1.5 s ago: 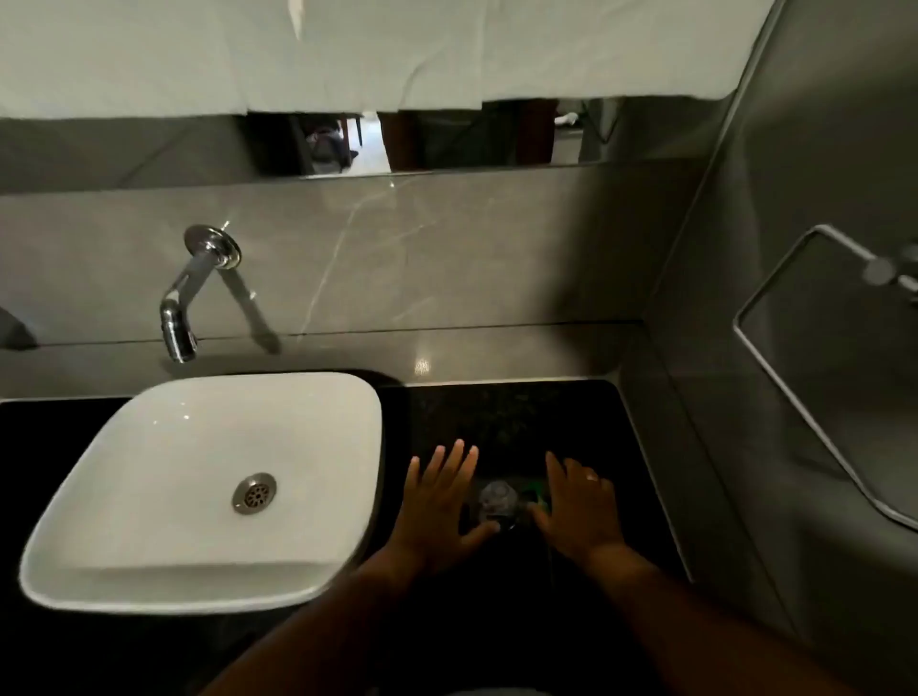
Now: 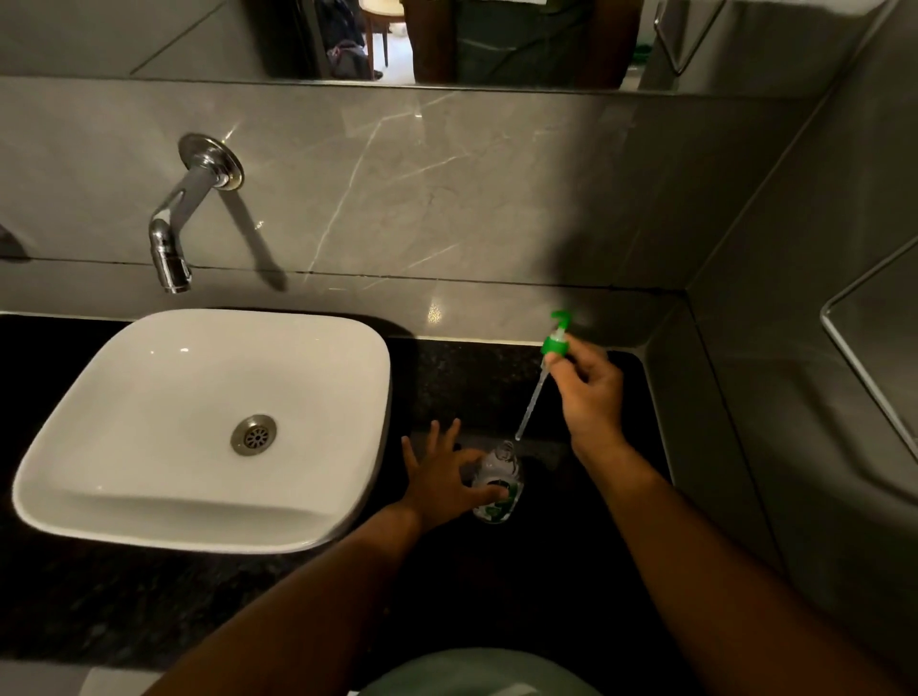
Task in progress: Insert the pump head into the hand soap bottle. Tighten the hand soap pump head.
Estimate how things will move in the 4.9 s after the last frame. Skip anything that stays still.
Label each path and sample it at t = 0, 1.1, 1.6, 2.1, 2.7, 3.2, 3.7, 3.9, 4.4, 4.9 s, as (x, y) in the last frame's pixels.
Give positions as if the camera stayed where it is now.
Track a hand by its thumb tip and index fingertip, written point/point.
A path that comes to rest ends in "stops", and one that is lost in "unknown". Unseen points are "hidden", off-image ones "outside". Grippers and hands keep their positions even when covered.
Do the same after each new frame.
green soap pump head: (555, 342) (504, 435) (523, 441) (502, 427) (515, 430) (512, 436) (500, 427) (501, 429) (511, 440) (508, 456)
right hand: (549, 355)/(556, 333) (503, 453)/(522, 407) (485, 450)/(529, 399) (483, 447)/(532, 397) (484, 446)/(530, 402) (493, 454)/(485, 433) (476, 443)/(483, 434) (477, 440)/(488, 433) (479, 452)/(495, 440) (538, 456)/(536, 440)

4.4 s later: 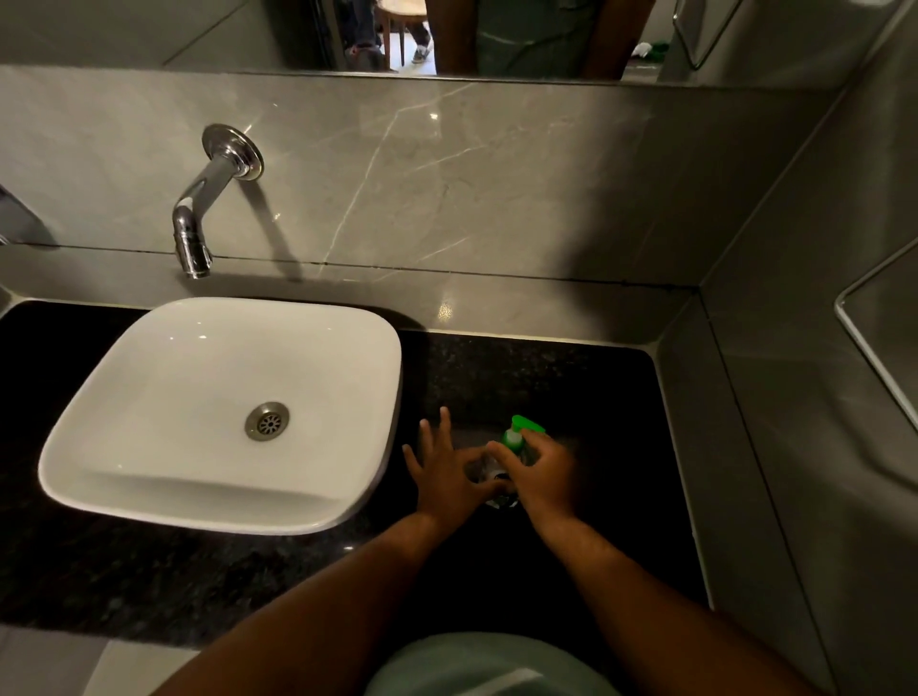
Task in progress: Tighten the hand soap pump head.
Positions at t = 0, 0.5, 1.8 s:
green soap pump head: (519, 432) (516, 448) (511, 449)
right hand: (487, 441)/(503, 431) (545, 446)/(544, 431) (521, 438)/(526, 426)

